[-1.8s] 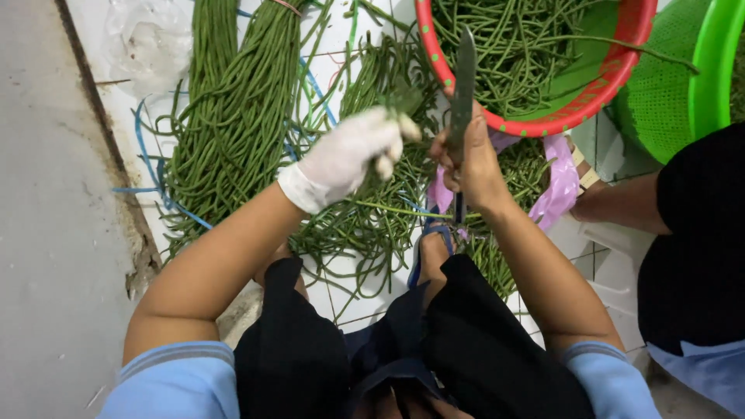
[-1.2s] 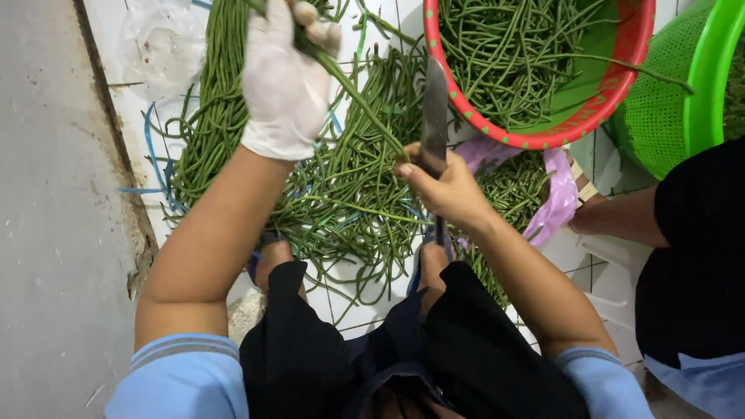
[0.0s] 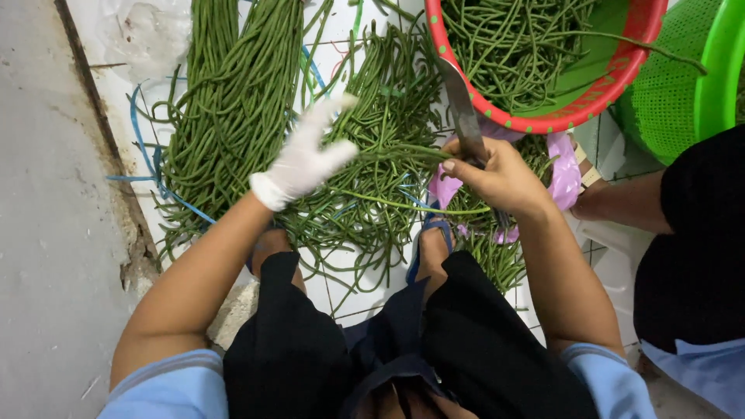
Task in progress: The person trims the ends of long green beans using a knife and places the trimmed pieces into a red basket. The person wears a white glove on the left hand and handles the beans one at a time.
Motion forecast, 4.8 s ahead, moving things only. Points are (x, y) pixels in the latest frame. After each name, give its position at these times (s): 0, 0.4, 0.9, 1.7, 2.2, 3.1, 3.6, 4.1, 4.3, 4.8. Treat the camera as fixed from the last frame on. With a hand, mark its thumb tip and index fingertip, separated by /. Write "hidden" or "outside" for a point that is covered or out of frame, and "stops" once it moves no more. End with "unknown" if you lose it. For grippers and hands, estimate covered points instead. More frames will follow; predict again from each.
kitchen knife: (470, 137) (493, 129) (485, 140) (443, 156) (432, 203) (459, 162) (463, 161) (449, 169) (459, 160) (438, 171)
long green beans: (390, 152) (396, 161) (394, 139) (407, 172) (401, 150) (409, 142) (410, 133) (402, 128) (401, 144) (402, 169)
left hand: (357, 144)/(359, 96) (386, 173)/(399, 160) (392, 148)/(397, 140) (417, 189)/(407, 179) (399, 135)/(409, 129) (435, 147)/(436, 133) (420, 140)/(413, 126) (415, 143)/(418, 132) (415, 155)/(413, 139) (419, 202)/(418, 183)
right hand: (444, 164)/(446, 151) (463, 161)/(463, 151) (487, 149)/(456, 122) (461, 162)/(419, 164) (446, 211)/(408, 201) (473, 168)/(437, 155) (477, 172)/(440, 159) (469, 167)/(429, 167) (473, 168)/(450, 140) (452, 181)/(420, 176)

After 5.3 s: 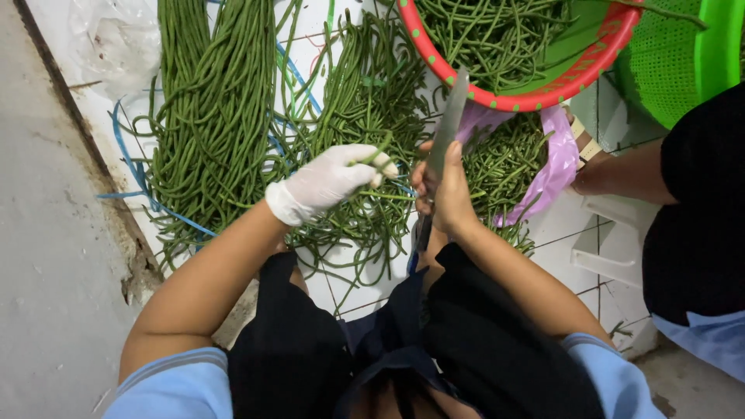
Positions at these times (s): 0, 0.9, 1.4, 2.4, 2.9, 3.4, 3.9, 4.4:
kitchen knife: (440, 154) (442, 157) (537, 105) (532, 113) (441, 150) (434, 161) (429, 163) (418, 168)
long green beans: (377, 156) (330, 120) (374, 117) (378, 93) (367, 64) hidden hidden hidden
left hand: (374, 174)/(392, 177) (300, 146)/(320, 138) (311, 148)/(330, 143) (328, 73)/(329, 75) (352, 41)/(358, 38) unknown
right hand: (461, 144)/(421, 149) (464, 130)/(416, 161) (559, 98)/(500, 107) (556, 120)/(495, 122) (450, 154)/(440, 154) (430, 168)/(423, 173) (428, 184)/(423, 173) (418, 186)/(412, 174)

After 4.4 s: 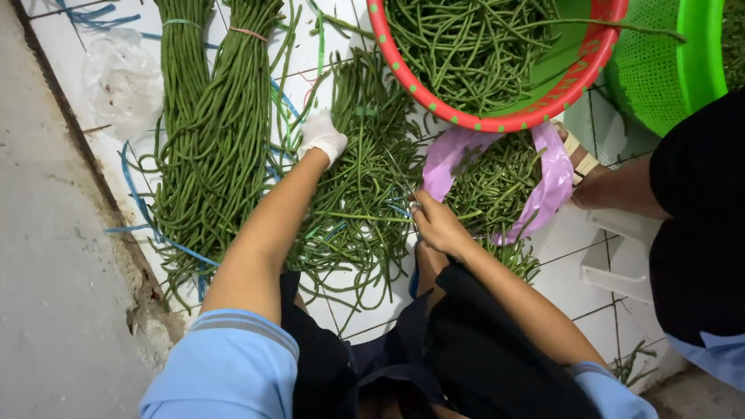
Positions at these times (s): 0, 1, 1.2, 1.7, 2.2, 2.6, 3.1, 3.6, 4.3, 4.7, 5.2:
kitchen knife: (410, 192) (403, 134) (393, 157) (435, 142) (444, 147) (457, 151) (438, 170) (433, 168) (392, 195) (536, 89) (480, 133)
long green bean: hidden (375, 119) (353, 124) (378, 121) (399, 176) (387, 134) (334, 106) (337, 125) (349, 157) hidden hidden
left hand: (339, 136)/(329, 122) (333, 127)/(309, 106) (347, 114)/(350, 106) (359, 146)/(366, 129) (385, 184)/(397, 171) (377, 165)/(388, 160) (316, 94)/(319, 84) (322, 115)/(328, 104) (354, 154)/(358, 144) (353, 128)/(358, 123) (350, 134)/(352, 128)
right hand: (411, 210)/(405, 198) (375, 156)/(380, 150) (364, 181)/(369, 171) (436, 154)/(419, 129) (457, 150)/(422, 153) (480, 141)/(432, 154) (454, 170)/(432, 139) (447, 167)/(410, 168) (372, 213)/(375, 198) (499, 83)/(509, 71) (456, 145)/(456, 130)

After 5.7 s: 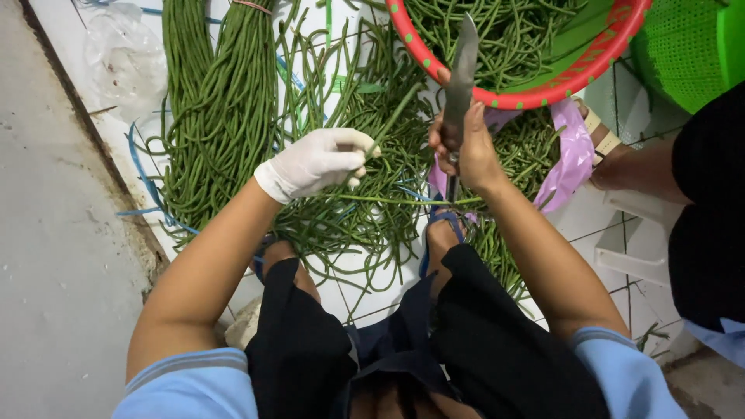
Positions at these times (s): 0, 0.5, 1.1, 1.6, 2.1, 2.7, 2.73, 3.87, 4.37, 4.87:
kitchen knife: (456, 107) (441, 119) (449, 128) (441, 134) (440, 130) (415, 160) (418, 160) (437, 145) (426, 188) (554, 66)
long green bean: (378, 140) (371, 175) (377, 178) (374, 178) (341, 155) (294, 98) (294, 99) (398, 164) (385, 137) hidden
left hand: (367, 160)/(378, 150) (356, 192)/(369, 182) (355, 185)/(369, 181) (358, 187)/(372, 184) (345, 133)/(362, 128) (253, 54)/(263, 41) (246, 56)/(257, 42) (415, 184)/(406, 172) (386, 115)/(385, 105) (406, 15)/(398, 27)
right hand: (482, 100)/(433, 99) (461, 108)/(415, 121) (469, 117)/(422, 133) (450, 133)/(418, 139) (436, 129)/(436, 119) (414, 144)/(388, 170) (421, 141)/(392, 168) (451, 149)/(415, 164) (383, 183)/(390, 168) (537, 35)/(555, 20)

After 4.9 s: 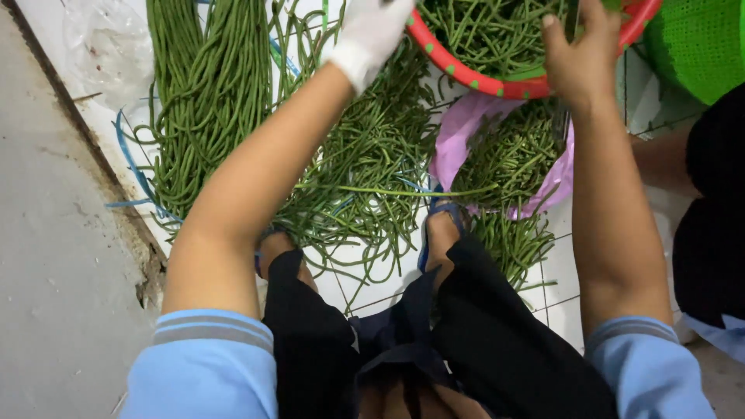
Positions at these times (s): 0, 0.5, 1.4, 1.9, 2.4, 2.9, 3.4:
kitchen knife: (568, 52) (507, 100) (435, 139) (412, 166) (465, 135) (457, 142) (454, 147)
long green bean: hidden hidden (387, 75) (345, 99) (362, 70) (409, 104) (432, 120)
short pale green bean: hidden hidden (417, 113) (390, 145) (449, 123) (421, 121) (434, 122)
left hand: outside/(401, 7) (369, 127)/(361, 117) (380, 146)/(385, 144) (328, 62)/(337, 40) (365, 105)/(374, 86) (411, 129)/(413, 112) (419, 143)/(425, 126)
right hand: (551, 18)/(572, 1) (473, 123)/(475, 110) (400, 151)/(395, 154) (382, 187)/(372, 187) (431, 143)/(428, 149) (418, 158)/(419, 151) (413, 163)/(418, 164)

